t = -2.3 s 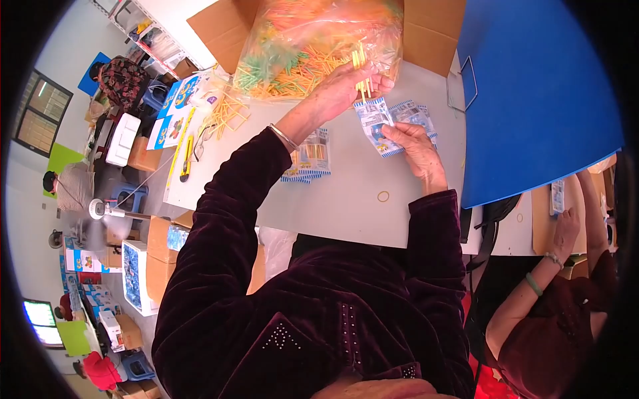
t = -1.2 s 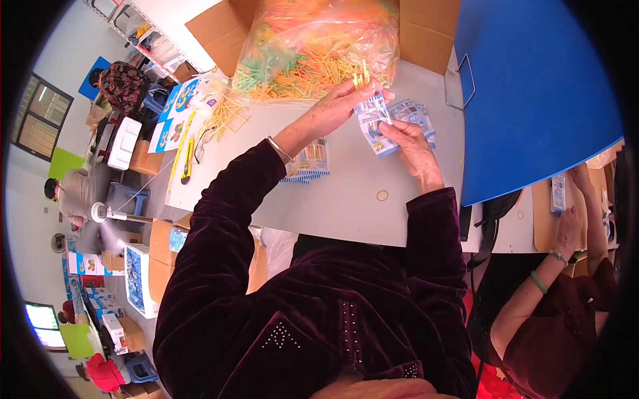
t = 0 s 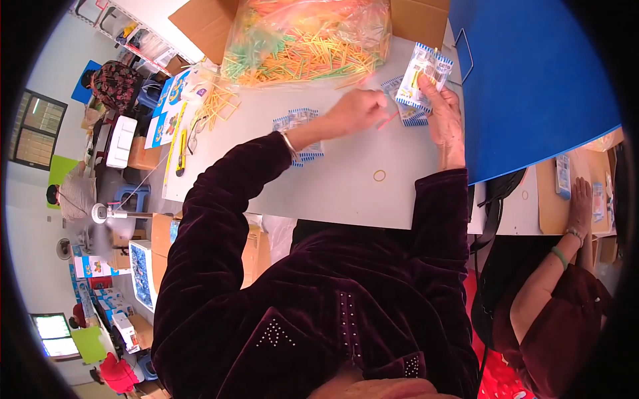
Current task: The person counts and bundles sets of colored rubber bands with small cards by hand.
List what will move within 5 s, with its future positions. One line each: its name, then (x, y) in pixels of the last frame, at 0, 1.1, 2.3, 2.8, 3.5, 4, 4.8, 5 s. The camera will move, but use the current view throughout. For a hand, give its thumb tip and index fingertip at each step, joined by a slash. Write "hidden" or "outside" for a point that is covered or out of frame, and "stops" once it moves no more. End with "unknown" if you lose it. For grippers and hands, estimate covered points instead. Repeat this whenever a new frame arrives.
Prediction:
blue-and-white striped packet: (423, 78) (420, 80) (386, 98) (382, 105) (378, 111) (381, 109) (382, 106) (383, 103)
few green and orange sticks: hidden hidden (373, 58) (362, 65) (369, 81) (363, 79) hidden hidden
left hand: (383, 115)/(381, 110) (340, 64)/(345, 60) (358, 57)/(369, 54) (351, 56)/(361, 56) (360, 75)/(367, 76) (358, 74)/(364, 77) (375, 70)/(380, 69) (375, 60)/(380, 62)
right hand: (425, 79)/(414, 77) (419, 80)/(414, 76) (388, 95)/(381, 98) (384, 102)/(375, 102) (381, 107)/(371, 107) (385, 104)/(374, 103) (386, 101)/(375, 102) (388, 96)/(377, 97)

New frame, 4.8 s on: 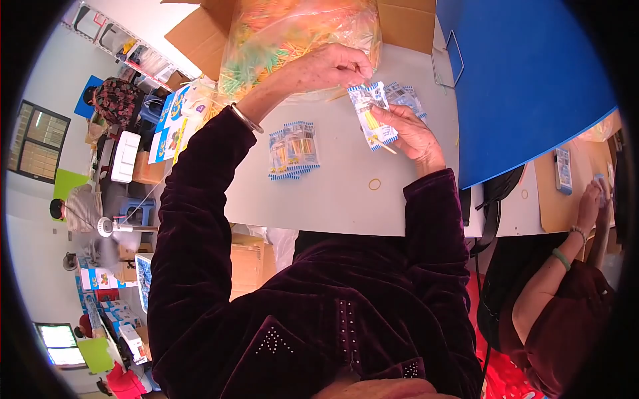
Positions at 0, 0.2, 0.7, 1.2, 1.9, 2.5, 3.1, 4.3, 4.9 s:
blue-and-white striped packet: (372, 116) (374, 112) (383, 106) (364, 107) (309, 146) stops
blue-and-white striped packet: (401, 98) (401, 98) (401, 98) (401, 98) (398, 107) (374, 95) (386, 109) (379, 94) (373, 98)
left hand: (362, 80)/(367, 79) (362, 71)/(368, 72) (372, 82)/(378, 69) (369, 99)/(374, 87) (326, 120)/(326, 104) (371, 85)/(370, 84) (374, 94)/(368, 97) (306, 69)/(314, 59) (314, 65)/(323, 53)
right hand: (375, 110)/(365, 112) (378, 105)/(368, 106) (388, 94)/(374, 99) (368, 111)/(361, 111) (411, 105)/(418, 103) (390, 98)/(392, 94) (392, 100)/(395, 110) (390, 95)/(391, 98) (386, 98)/(389, 104)

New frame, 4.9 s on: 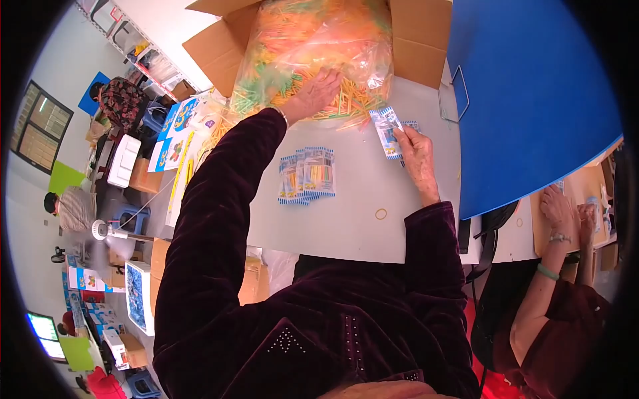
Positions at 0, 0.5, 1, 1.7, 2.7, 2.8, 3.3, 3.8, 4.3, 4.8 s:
blue-and-white striped packet: (387, 132) (386, 131) (393, 126) (398, 108) (381, 135) (379, 137) (381, 141) (377, 146) (371, 145) (340, 173)
bunch of yellow sticks: hidden hidden (329, 71) (363, 96) (345, 75) (349, 79) (363, 96) hidden hidden hidden
left hand: (328, 93)/(337, 81) (339, 100)/(344, 88) (331, 80)/(330, 80) (377, 100)/(381, 99) (345, 58)/(361, 64) (352, 65)/(366, 69) (373, 99)/(386, 108) (377, 127)/(378, 119) (378, 135)/(383, 118) (346, 162)/(353, 149)
right hand: (397, 132)/(399, 137) (395, 131)/(399, 138) (398, 129)/(400, 138) (395, 111)/(387, 105) (388, 135)/(382, 135) (387, 139)/(381, 137) (386, 144)/(379, 140) (388, 140)/(379, 136) (373, 152)/(369, 152) (410, 136)/(420, 132)

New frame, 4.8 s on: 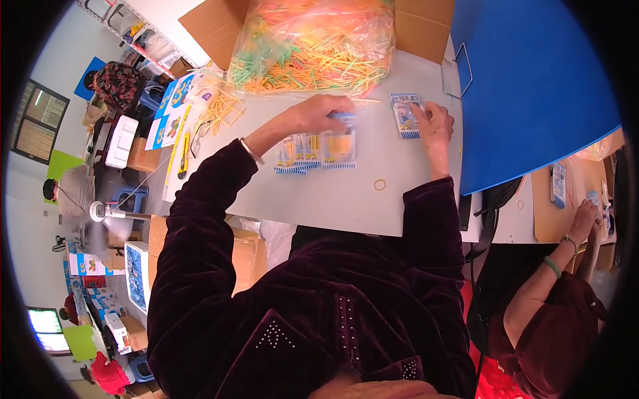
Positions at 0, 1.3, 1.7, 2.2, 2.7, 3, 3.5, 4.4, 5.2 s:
blue-and-white striped packet: (406, 115) (362, 112) (359, 106) (358, 104) (367, 103) (384, 92) (418, 76) (431, 78) (430, 84)
bunch of yellow and orange sticks: hidden hidden hidden hidden hidden (325, 43) (382, 106) (388, 98) (387, 84)
left hand: (344, 131)/(352, 117) (371, 106)/(368, 105) (352, 85)/(348, 86) (303, 74)/(310, 64) (308, 63)/(308, 54) (321, 53)/(315, 51) (387, 110)/(387, 116) (398, 108)/(394, 118) (404, 89)/(403, 89)
right hand: (411, 107)/(421, 105) (377, 117)/(381, 124) (377, 115)/(385, 127) (376, 117)/(383, 128) (378, 114)/(387, 126) (387, 105)/(387, 115) (417, 84)/(408, 78) (425, 85)/(416, 78) (423, 93)/(414, 87)

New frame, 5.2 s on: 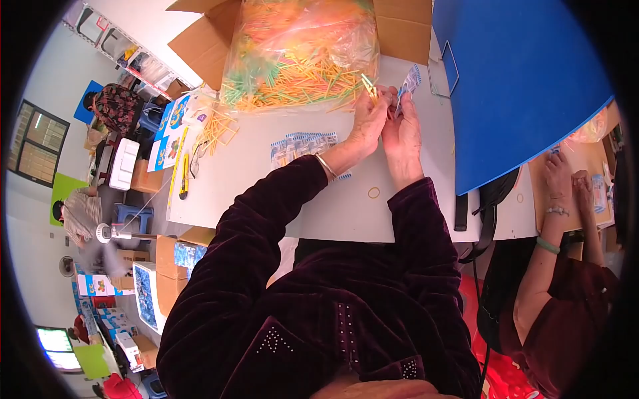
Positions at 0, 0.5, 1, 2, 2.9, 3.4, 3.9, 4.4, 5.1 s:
blue-and-white striped packet: (407, 88) (382, 95) (367, 110) (361, 114) (360, 111) (359, 108) (403, 92) stops
bunch of yellow and orange sticks: (371, 92) (337, 68) (334, 59) (333, 65) hidden hidden hidden hidden hidden
left hand: (389, 95)/(389, 95) (340, 56)/(349, 59) (339, 43)/(352, 50) (339, 48)/(354, 60) (351, 73)/(362, 77) (364, 82)/(369, 75) (337, 105)/(339, 101) (344, 99)/(343, 96) (355, 100)/(356, 95)
right hand: (408, 97)/(400, 92) (389, 95)/(385, 97) (372, 112)/(366, 112) (369, 112)/(369, 123) (370, 111)/(363, 112) (367, 114)/(358, 109) (405, 96)/(401, 91) stops

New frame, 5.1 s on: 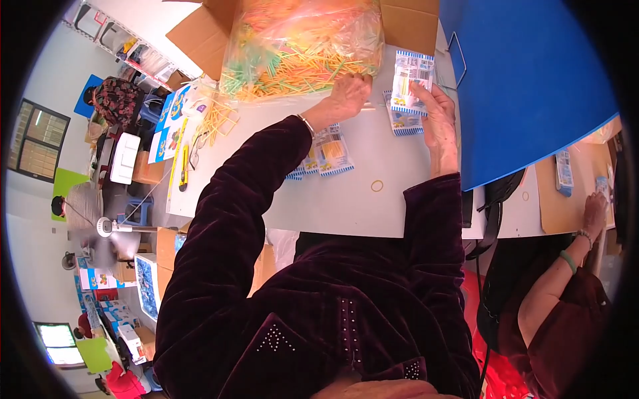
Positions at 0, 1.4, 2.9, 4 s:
blue-and-white striped packet: (411, 82) (396, 88) (399, 88) (386, 91)
few pale colored sticks: hidden (343, 50) (359, 39) (364, 72)
left hand: (359, 90)/(359, 85) (339, 59)/(343, 40) (363, 45)/(362, 26) (374, 50)/(381, 57)
right hand: (414, 85)/(410, 81) (401, 92)/(394, 87) (405, 88)/(398, 92) (400, 89)/(388, 88)

